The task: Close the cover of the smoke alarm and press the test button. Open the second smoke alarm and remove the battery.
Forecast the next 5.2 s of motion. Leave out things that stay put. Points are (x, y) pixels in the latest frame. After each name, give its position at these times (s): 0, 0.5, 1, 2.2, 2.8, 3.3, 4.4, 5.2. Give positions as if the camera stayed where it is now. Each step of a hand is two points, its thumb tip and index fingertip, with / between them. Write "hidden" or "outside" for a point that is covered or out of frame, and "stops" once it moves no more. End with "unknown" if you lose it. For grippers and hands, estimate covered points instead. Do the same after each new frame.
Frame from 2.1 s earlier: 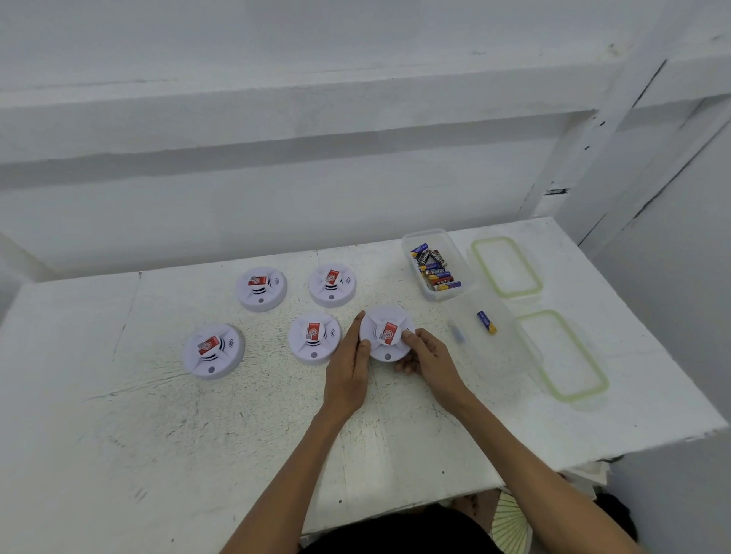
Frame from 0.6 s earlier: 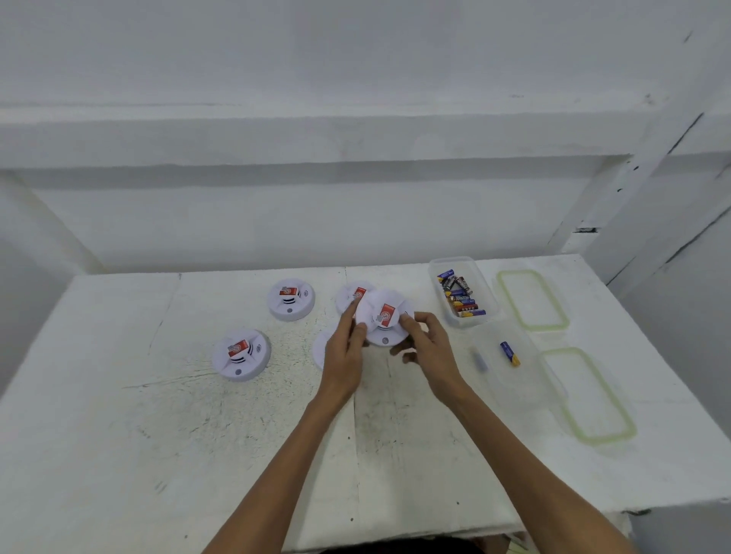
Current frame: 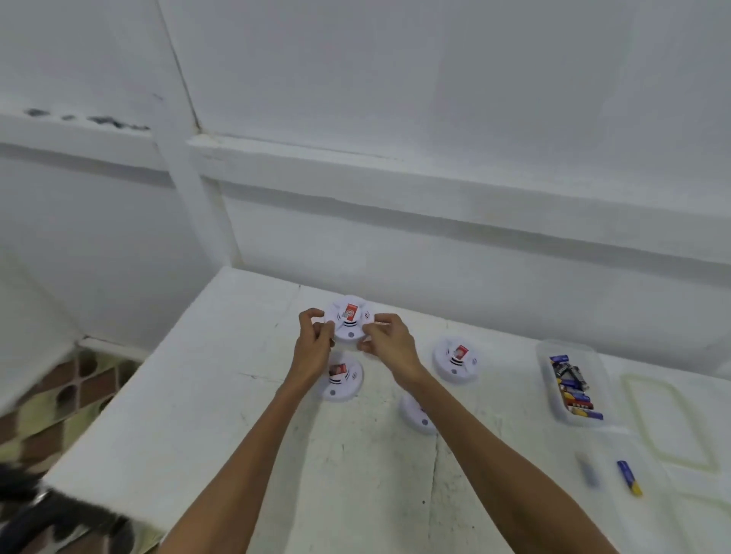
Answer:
round white smoke alarm: (349, 316) (314, 322) (322, 320) (314, 322) stops
round white smoke alarm: (390, 334) (390, 334) (390, 334) (408, 329) (474, 383) (492, 440) (489, 451) (493, 451)
white smoke alarm cover plate: hidden hidden hidden (408, 328) (476, 382) (495, 438) (494, 448) (537, 430)
left hand: (328, 325)/(324, 317) (298, 335)/(305, 326) (327, 325)/(319, 310) (395, 346)/(386, 313) (492, 414)/(474, 364) (506, 475)/(483, 418) (499, 485)/(476, 421) (513, 488)/(474, 412)
right hand: (367, 325)/(372, 320) (334, 328)/(331, 322) (354, 322)/(348, 313) (418, 325)/(426, 332) (496, 378)/(495, 412) (487, 452)/(505, 420) (485, 462)/(499, 428) (545, 451)/(541, 425)

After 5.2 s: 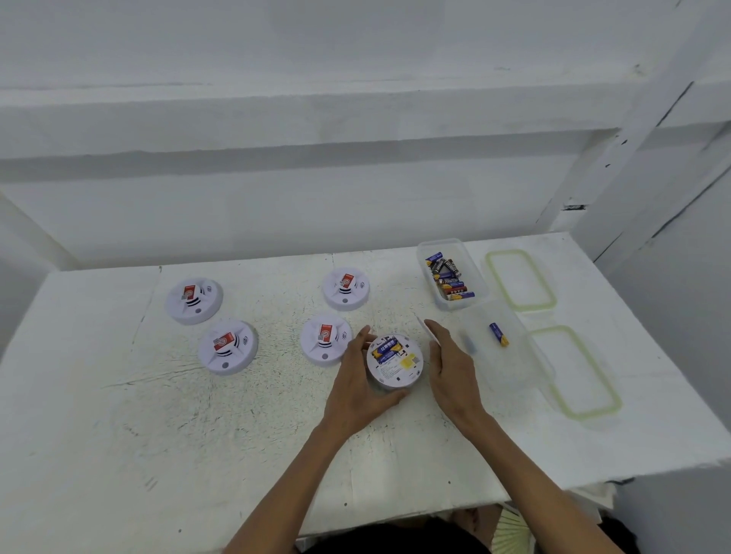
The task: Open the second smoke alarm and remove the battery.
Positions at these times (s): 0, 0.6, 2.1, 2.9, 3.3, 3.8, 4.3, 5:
white smoke alarm cover plate: (427, 329) (436, 340) hidden hidden hidden hidden (442, 357) (442, 357)
blue and yellow battery: (385, 345) (387, 343) (407, 355) hidden hidden (411, 337) hidden hidden
blue and yellow battery: (388, 353) (390, 352) (399, 351) (399, 351) (400, 352) (405, 350) (411, 348) (411, 347)
left hand: (415, 384)/(372, 333) (408, 388)/(376, 335) (397, 379)/(371, 334) (405, 382)/(373, 337) (405, 380)/(371, 337) (411, 381)/(380, 336) stops
right hand: (436, 344)/(430, 323) (435, 358)/(435, 338) (390, 363)/(407, 344) (401, 330)/(410, 335) (400, 328)/(410, 332) (406, 338)/(411, 331) (471, 307)/(473, 303) (475, 331)/(473, 328)

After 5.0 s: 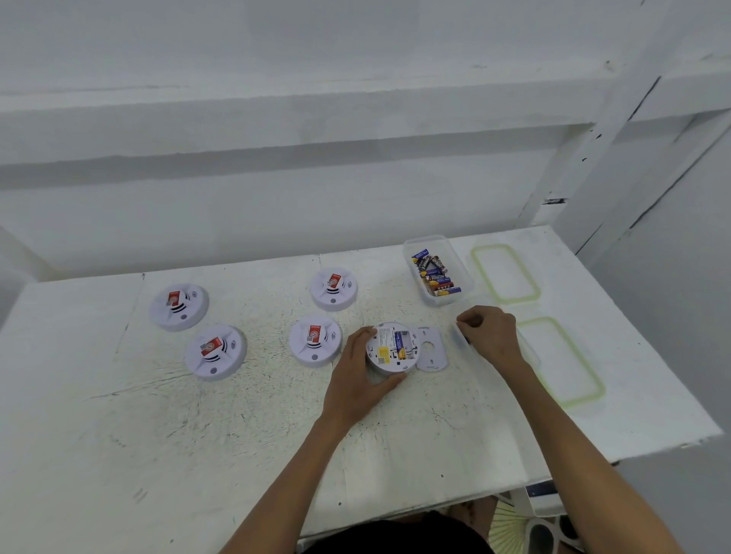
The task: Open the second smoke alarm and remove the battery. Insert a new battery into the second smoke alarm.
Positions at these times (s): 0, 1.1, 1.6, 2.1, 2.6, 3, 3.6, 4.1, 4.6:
blue and yellow battery: (400, 344) (399, 344) (399, 349) (402, 352) (403, 353) (412, 337) (465, 324) (465, 328) (464, 332)
right hand: (462, 325)/(461, 323) (405, 355)/(406, 343) (402, 357)/(397, 335) (403, 364)/(398, 347) (405, 359)/(397, 346) (421, 326)/(414, 318) (467, 305)/(473, 311) (469, 323)/(467, 323) (465, 294)/(462, 291)

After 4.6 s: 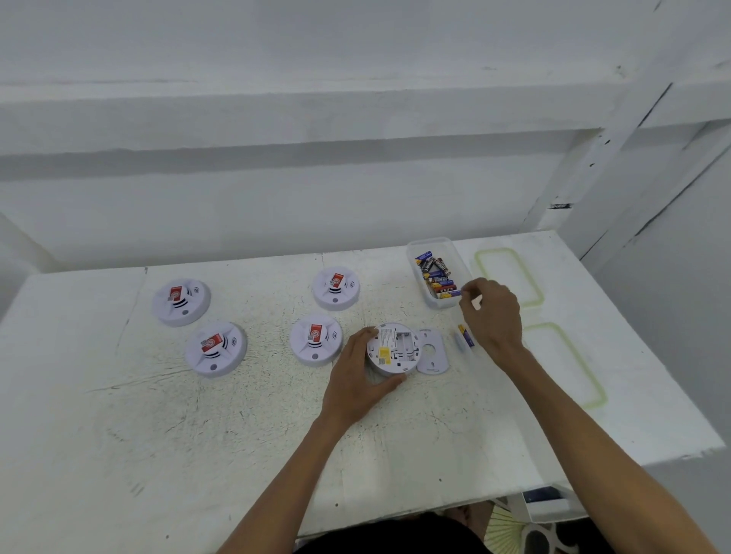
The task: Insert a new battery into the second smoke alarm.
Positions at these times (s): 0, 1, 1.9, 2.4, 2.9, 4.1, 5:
blue and yellow battery: (449, 294) (438, 281) (408, 340) (408, 347) (409, 343) (408, 342) (397, 333)
blue and yellow battery: hidden hidden hidden hidden hidden (437, 271) (392, 338)
left hand: (406, 375)/(376, 332) (405, 372)/(376, 329) (405, 372)/(376, 331) (406, 371)/(375, 330) (406, 373)/(376, 331) (405, 372)/(375, 329) (392, 380)/(374, 327)
right hand: (468, 296)/(465, 293) (449, 278)/(448, 285) (399, 319)/(409, 324) (403, 334)/(409, 337) (433, 284)/(428, 282) (442, 260)/(443, 266) (411, 324)/(408, 318)

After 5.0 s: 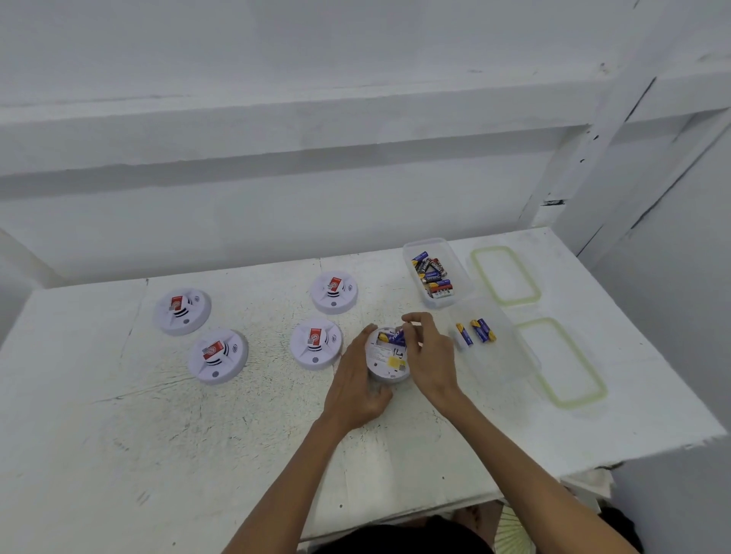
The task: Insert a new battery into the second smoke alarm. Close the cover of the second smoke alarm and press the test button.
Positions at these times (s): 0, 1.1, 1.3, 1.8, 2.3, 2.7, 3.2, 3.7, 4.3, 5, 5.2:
white smoke alarm cover plate: (425, 344) (425, 344) (425, 344) (425, 346) (425, 348) (421, 347) (420, 333) (377, 345) stops
blue and yellow battery: (395, 335) (378, 342) (374, 343) (378, 342) (373, 341) (369, 340) (371, 338) hidden hidden hidden hidden
blue and yellow battery: (391, 339) (381, 350) (378, 349) (383, 348) (379, 347) (376, 346) (376, 343) hidden hidden hidden hidden
left hand: (392, 381)/(373, 329) (403, 387)/(378, 331) (404, 388)/(375, 330) (406, 384)/(375, 330) (403, 378)/(363, 330) (401, 377)/(363, 329) (401, 374)/(361, 328) (397, 376)/(358, 329) (396, 377)/(357, 330) (400, 372)/(359, 327) (399, 375)/(364, 326)
right hand: (408, 325)/(406, 319) (390, 342)/(395, 349) (388, 350)/(392, 340) (419, 339)/(414, 322) (414, 359)/(425, 330) (408, 369)/(426, 337) (413, 344)/(437, 318) (387, 364)/(390, 320) (379, 365)/(391, 332) (383, 362)/(393, 334) (386, 362)/(389, 331)

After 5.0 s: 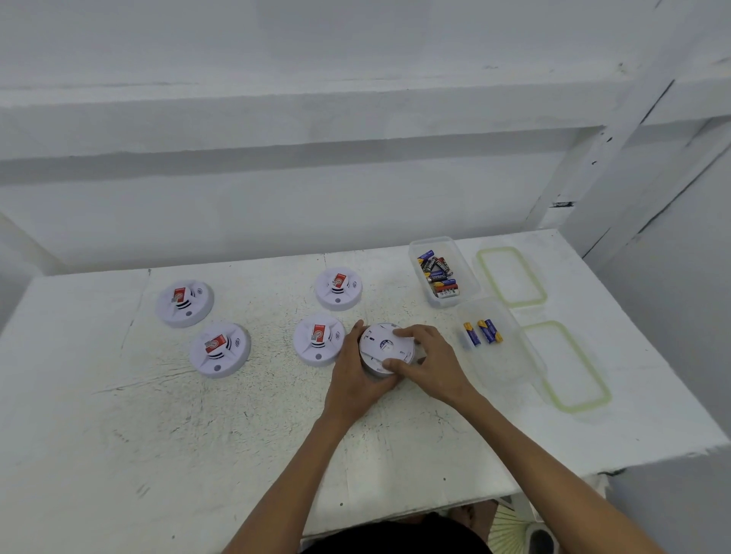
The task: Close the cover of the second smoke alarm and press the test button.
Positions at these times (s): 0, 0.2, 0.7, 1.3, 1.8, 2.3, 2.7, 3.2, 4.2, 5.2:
left hand: (403, 372)/(363, 324) (402, 374)/(368, 324) (402, 375)/(368, 330) (403, 373)/(366, 328) (403, 378)/(366, 333) (400, 364)/(363, 327) (390, 364)/(375, 326) (390, 360)/(359, 320) (390, 359)/(362, 322) (370, 345)/(365, 321)
right hand: (387, 361)/(397, 333) (390, 361)/(393, 330) (385, 361)/(392, 333) (389, 370)/(405, 335) (385, 366)/(407, 336) (406, 369)/(403, 331) (410, 337)/(406, 337) (408, 341)/(399, 350) stops

